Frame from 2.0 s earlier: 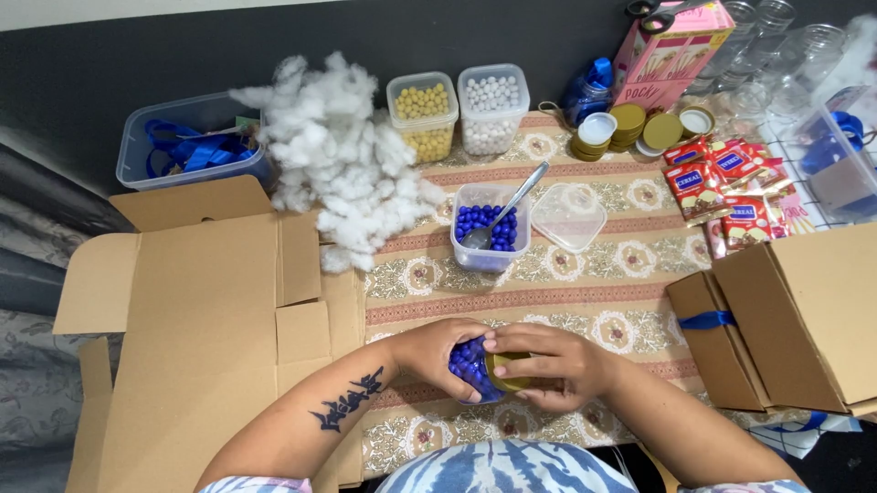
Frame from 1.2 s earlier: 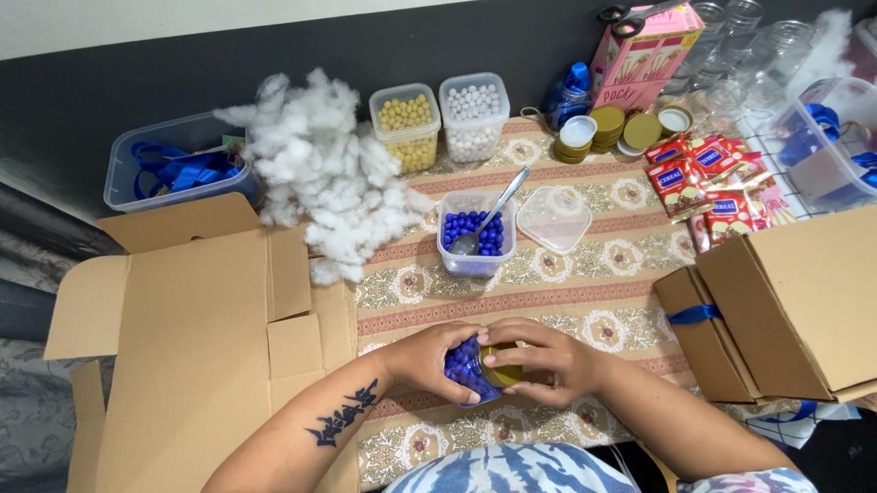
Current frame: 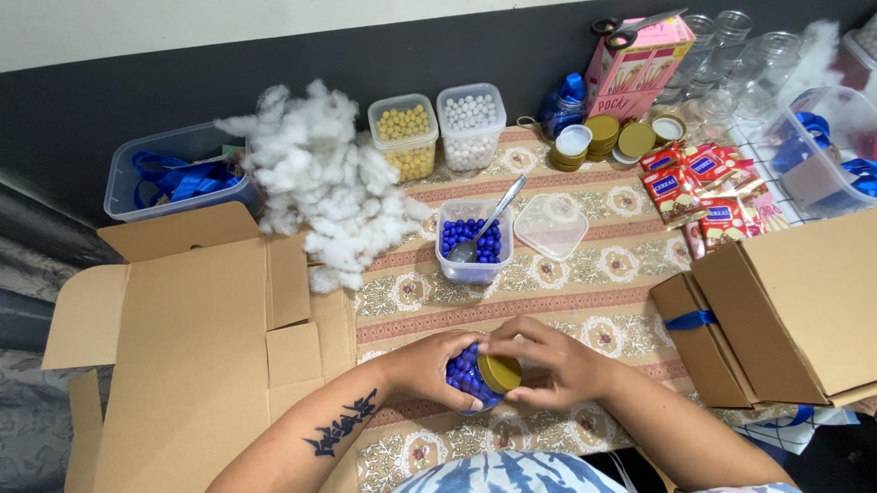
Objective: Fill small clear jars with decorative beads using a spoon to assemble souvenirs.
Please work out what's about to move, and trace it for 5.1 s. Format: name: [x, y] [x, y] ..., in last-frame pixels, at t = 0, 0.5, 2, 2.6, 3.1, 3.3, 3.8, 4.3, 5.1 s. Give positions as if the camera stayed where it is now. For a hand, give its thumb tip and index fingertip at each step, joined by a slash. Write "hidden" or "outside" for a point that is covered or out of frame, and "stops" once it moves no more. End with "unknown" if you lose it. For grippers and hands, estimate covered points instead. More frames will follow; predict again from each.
small clear jar of blue beads: [471, 377] [474, 383] [364, 291] [375, 275] [369, 256] [365, 246] [356, 249] [338, 256] [345, 274]
gold jar lid: [500, 370] [503, 376] [358, 262] hidden hidden hidden hidden hidden hidden
small clear jar: [767, 64] [767, 64] [767, 64] [767, 64] [767, 64] [767, 46] outside [551, 96] [498, 285]
left hand: [475, 406]/[494, 348] [475, 412]/[497, 357] [374, 268]/[349, 259] [382, 270]/[371, 261] [375, 267]/[360, 256] [373, 263]/[358, 252] [363, 265]/[349, 254] [353, 256]/[340, 250] [366, 267]/[352, 261]
right hand: [507, 393]/[484, 349] [505, 410]/[493, 350] [492, 324]/[482, 320] [655, 121]/[655, 123] [712, 75]/[749, 37] [723, 66]/[784, 14] [742, 26]/[783, 24] [565, 139]/[585, 145] [514, 293]/[527, 269]

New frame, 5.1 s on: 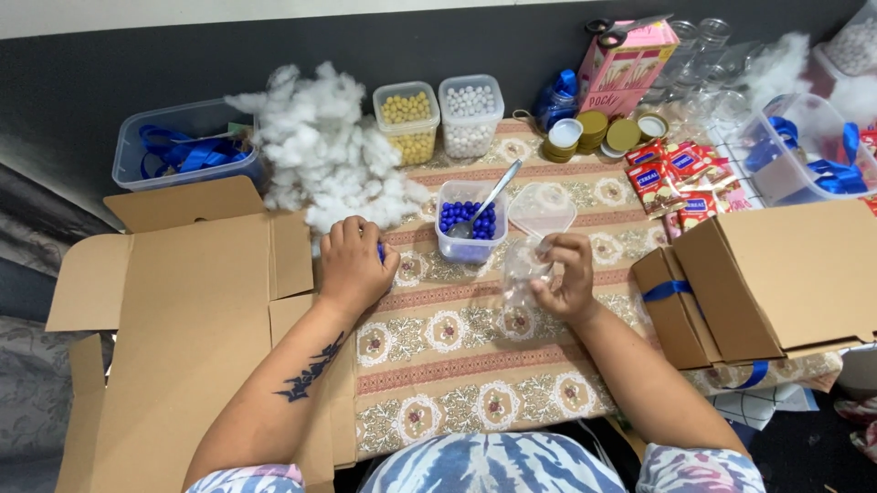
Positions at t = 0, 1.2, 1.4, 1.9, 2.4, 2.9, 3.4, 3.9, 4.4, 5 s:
small clear jar of blue beads: [380, 255] [401, 254] [385, 261] stops
small clear jar: [528, 270] [505, 281] [500, 277] [476, 300] [478, 300] [476, 310] stops
metal spoon: [485, 204] [485, 204] [485, 204] [485, 204] [485, 204] [485, 204] [522, 194] [613, 212] [639, 203] [589, 199]
clear square plastic lid: [543, 210] [543, 210] [543, 210] [543, 210] [543, 210] [543, 210] [543, 210] [541, 210] [547, 176] [483, 206]
left hand: [386, 252]/[373, 246] [393, 243]/[389, 231] [446, 297]/[438, 267] [474, 339]/[468, 277] [475, 337]/[467, 279] [466, 348]/[472, 288] [463, 348]/[468, 289] stops
right hand: [531, 282]/[544, 259] [498, 305]/[510, 276] [495, 307]/[505, 273] [497, 334]/[487, 279] [514, 224]/[541, 186] [540, 209]/[547, 166] [537, 180]/[535, 171] [528, 239]/[553, 190] [561, 182]/[571, 170] [505, 188]/[505, 177]

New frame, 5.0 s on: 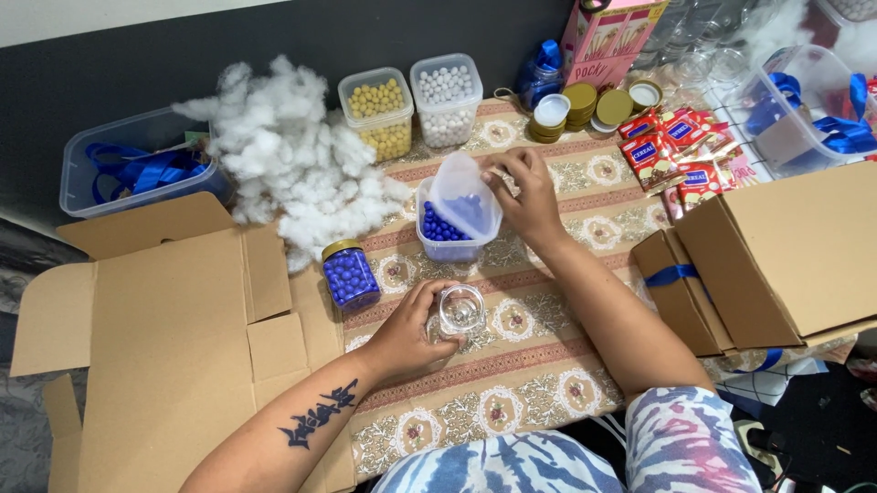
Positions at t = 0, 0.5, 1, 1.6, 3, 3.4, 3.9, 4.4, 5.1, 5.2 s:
small clear jar: [459, 314] [458, 316] [457, 317] [460, 314] [448, 301] [445, 303] [443, 306] [441, 307] [456, 312] [457, 312]
metal spoon: [574, 179] [522, 179] [517, 186] [588, 165] [533, 127] [531, 180] [506, 187] [497, 219] [575, 177] [594, 176]
plastic tub of blue beads: [454, 222] [454, 222] [453, 222] [514, 155] [503, 99] stops
clear square plastic lid: [463, 196] [446, 217] [454, 210] [517, 135] [506, 77] stops
plastic tub of white beads: [445, 101] [445, 101] [445, 101] [445, 101] [453, 148] [459, 192] [459, 194] [444, 232] [452, 238] [452, 238]
clear square plastic lid: [445, 82] [445, 82] [445, 82] [445, 82] [453, 133] [464, 181] [464, 185] [444, 225] [518, 198] [518, 198]
left hand: [453, 351]/[452, 292] [454, 353]/[452, 293] [453, 354]/[451, 293] [453, 352]/[451, 291] [451, 336]/[439, 277] [448, 339]/[437, 279] [449, 341]/[437, 281] [455, 341]/[433, 284] [456, 346]/[446, 287] [456, 347]/[444, 288]
right hand: [486, 174]/[485, 162] [459, 221]/[452, 203] [459, 248]/[470, 223] [518, 172]/[519, 158] [472, 157]/[472, 150] [464, 221]/[464, 189] [452, 219]/[461, 203] [445, 264]/[449, 244] [529, 181]/[533, 174] [532, 168]/[528, 147]

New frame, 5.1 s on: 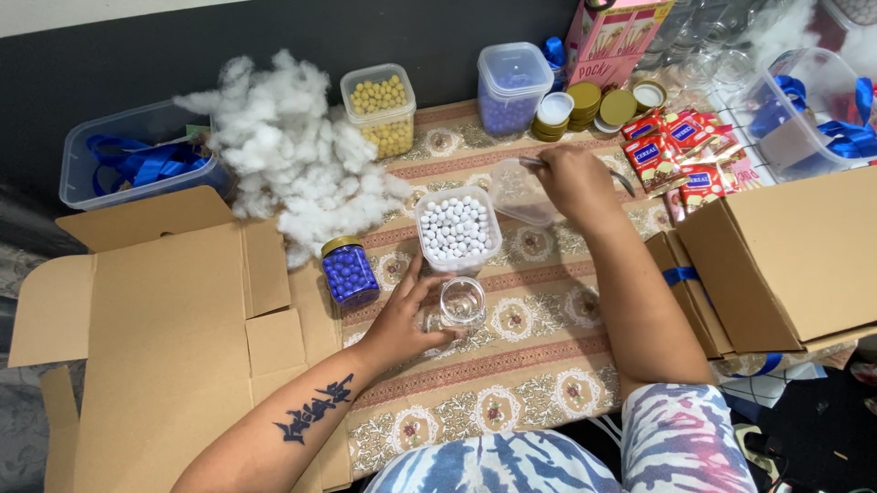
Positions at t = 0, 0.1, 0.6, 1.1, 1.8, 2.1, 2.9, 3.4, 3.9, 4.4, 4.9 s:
small clear jar: [460, 304] [461, 304] [461, 313] [462, 329] stops
metal spoon: [582, 171] [602, 170] [524, 192] [551, 147] [492, 212] [501, 200] [492, 217] [498, 209] [487, 257] [479, 230] [499, 207]
plastic tub of white beads: [458, 230] [458, 230] [466, 236] [468, 255] stops
left hand: [460, 337]/[452, 279] [460, 338]/[449, 280] [465, 347]/[451, 291] [465, 366]/[454, 299] stops
right hand: [536, 176]/[540, 169] [539, 162]/[536, 141] [489, 203]/[476, 189] [563, 151]/[545, 145] [495, 185]/[487, 185] [515, 157]/[509, 149] [492, 200]/[485, 200] [505, 169]/[498, 165] [488, 232]/[477, 229] [478, 209]/[469, 209] [513, 160]/[506, 157]

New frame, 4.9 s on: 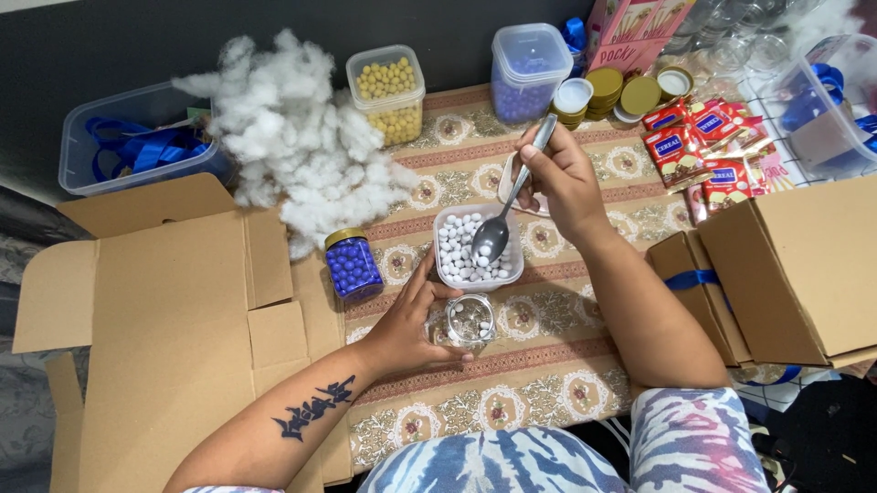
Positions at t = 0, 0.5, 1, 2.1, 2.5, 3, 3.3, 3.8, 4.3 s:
metal spoon: [511, 197] [502, 243] [493, 214] [499, 227] [504, 208] [509, 225] [499, 262] [490, 233] [509, 204]
right hand: [528, 147]/[521, 143] [523, 230]/[507, 231] [498, 186]/[490, 186] [501, 213]/[490, 215] [513, 165]/[507, 167] [522, 176]/[510, 172] [503, 251]/[494, 246] [490, 216]/[484, 213] [528, 154]/[520, 153]

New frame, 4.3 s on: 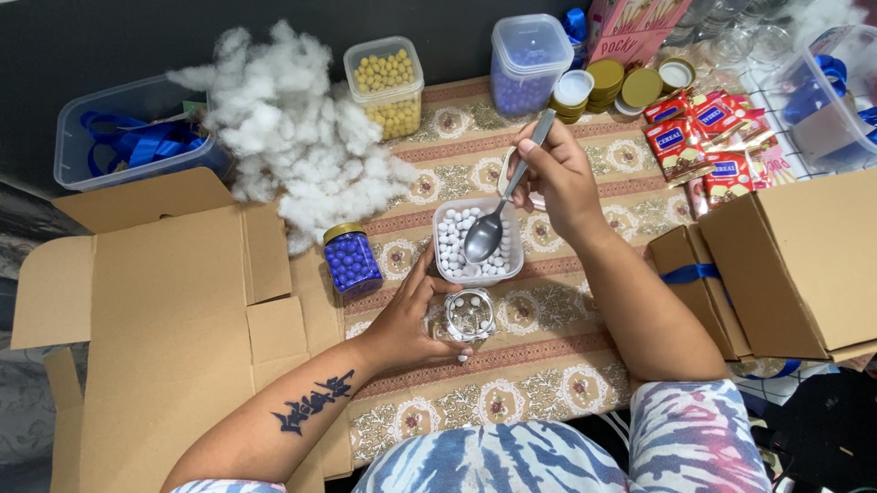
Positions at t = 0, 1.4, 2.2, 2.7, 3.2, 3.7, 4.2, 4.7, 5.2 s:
metal spoon: [507, 193] [508, 196] [502, 207] [510, 221] [489, 193] [489, 197] [487, 194] [496, 194] [504, 233]
single white bead: [463, 359] hidden hidden hidden [447, 257] hidden hidden hidden hidden
left hand: [470, 358]/[455, 292] [467, 361]/[456, 367] [477, 426]/[471, 416] [431, 330]/[454, 354] [441, 254]/[427, 256] [441, 256]/[446, 248] [436, 264]/[442, 207] [440, 279]/[440, 210] [438, 282]/[440, 212]
right hand: [526, 142]/[518, 140] [523, 147]/[523, 147] [515, 165]/[511, 163] [533, 203]/[521, 205] [494, 164]/[486, 164] [494, 177]/[487, 178] [495, 165]/[487, 164] [513, 144]/[508, 141] [524, 222]/[511, 220]

